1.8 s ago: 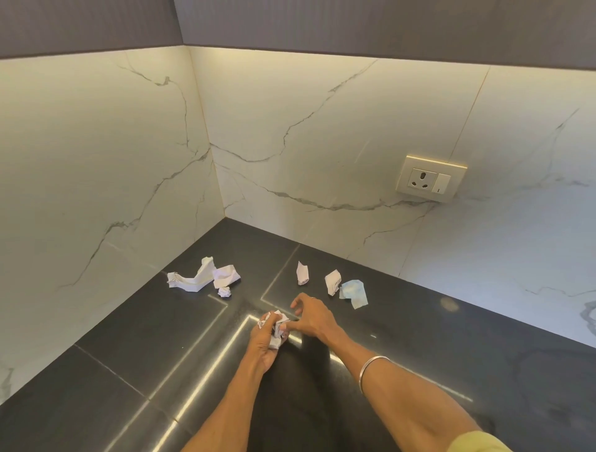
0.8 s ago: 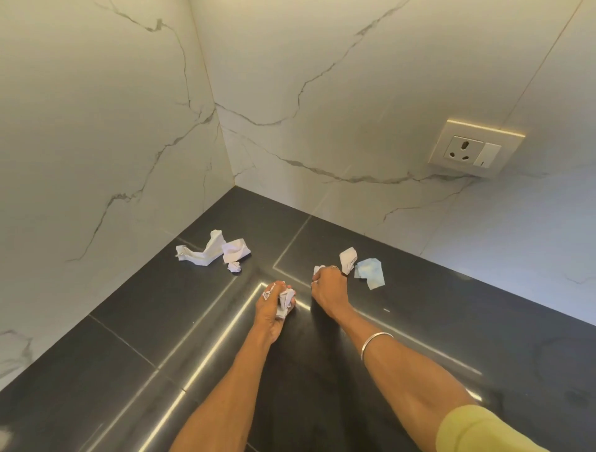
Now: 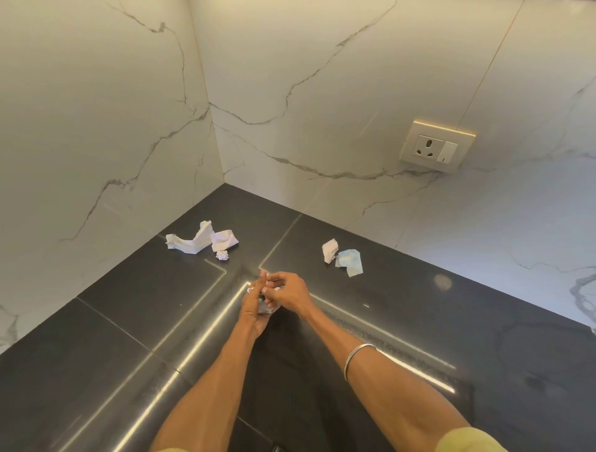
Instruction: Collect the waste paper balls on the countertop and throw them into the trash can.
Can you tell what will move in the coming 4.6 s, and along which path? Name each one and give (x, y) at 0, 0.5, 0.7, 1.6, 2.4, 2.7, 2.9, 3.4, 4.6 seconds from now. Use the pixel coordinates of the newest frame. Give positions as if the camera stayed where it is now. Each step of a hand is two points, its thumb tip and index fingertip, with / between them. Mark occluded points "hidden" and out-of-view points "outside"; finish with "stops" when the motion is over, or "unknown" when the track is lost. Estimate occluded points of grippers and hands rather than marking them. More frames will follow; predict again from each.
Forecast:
wad of crumpled printed paper: (265, 304) (272, 292) (282, 289) (281, 292) (274, 298) (272, 292) (274, 291) (275, 290) (173, 299)
light blue paper scrap: (349, 261) (349, 261) (352, 258) (298, 275) (284, 286) (283, 283) hidden hidden hidden
crumpled white paper scrap: (330, 250) (330, 250) (330, 250) (330, 250) (330, 250) (327, 249) (328, 251) (306, 268) hidden
left hand: (266, 272)/(277, 284) (278, 279)/(276, 276) (290, 278)/(289, 274) (282, 275)/(286, 275) (282, 287)/(278, 281) (280, 282)/(277, 276) (281, 281)/(277, 276) (282, 280)/(277, 277) (178, 287)/(173, 284)
right hand: (263, 293)/(267, 283) (307, 282)/(297, 271) (338, 281)/(332, 261) (293, 282)/(295, 273) (301, 264)/(299, 264) (327, 261)/(323, 241) (332, 269)/(327, 247) (314, 270)/(314, 273) (188, 273)/(190, 267)

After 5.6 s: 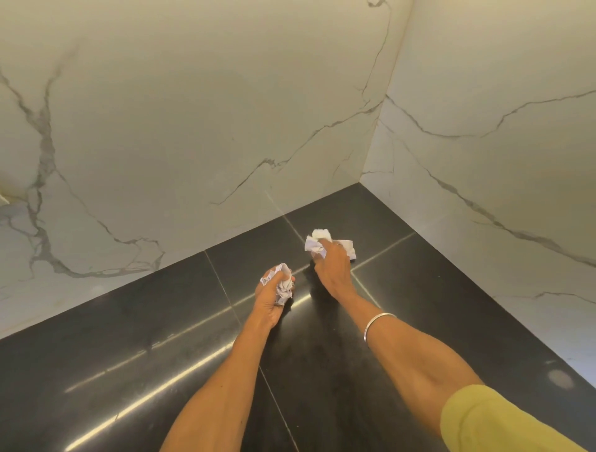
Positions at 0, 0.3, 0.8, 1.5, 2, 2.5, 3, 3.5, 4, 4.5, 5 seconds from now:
wad of crumpled printed paper: (281, 283) (283, 284) (282, 285) (284, 289) (302, 298) (343, 339) (395, 417) outside outside outside outside
long crumpled white paper strip: (318, 243) (356, 232) (334, 245) (345, 250) (375, 257) (420, 310) (500, 414) outside outside outside outside
folded pale lilac paper: (346, 249) (346, 249) (326, 253) (333, 261) (359, 264) (399, 313) (468, 406) outside outside outside outside
left hand: (289, 275)/(284, 268) (290, 276)/(285, 269) (289, 276)/(285, 270) (290, 279)/(285, 273) (312, 291)/(302, 285) (358, 333)/(347, 325) (412, 422)/(398, 404) outside outside outside outside
right hand: (319, 253)/(317, 244) (354, 242)/(350, 232) (324, 256)/(335, 246) (352, 276)/(345, 254) (365, 276)/(367, 261) (405, 335)/(420, 309) (474, 445)/(493, 418) outside outside outside outside

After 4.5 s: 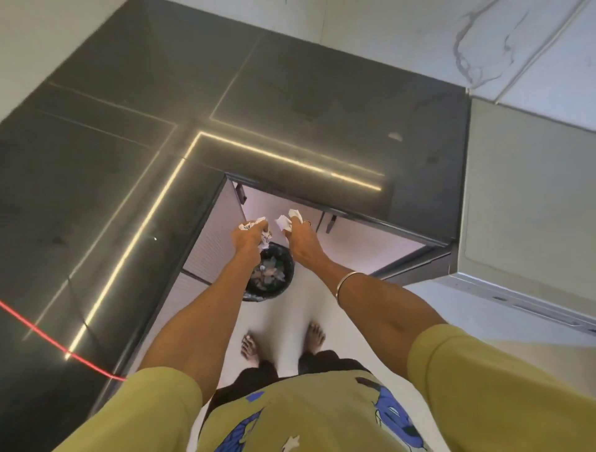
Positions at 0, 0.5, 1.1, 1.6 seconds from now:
wad of crumpled printed paper: (261, 232) (259, 263) (259, 272) (259, 272)
long crumpled white paper strip: (295, 215) (291, 249) (272, 264) (272, 264)
folded pale lilac paper: (283, 223) (283, 254) hidden hidden
left hand: (270, 228)/(264, 231) (264, 256)/(252, 261) (261, 265)/(254, 271) (253, 264)/(246, 266)
right hand: (283, 231)/(291, 221) (282, 261)/(290, 252) (267, 269)/(273, 261) (265, 268)/(277, 252)

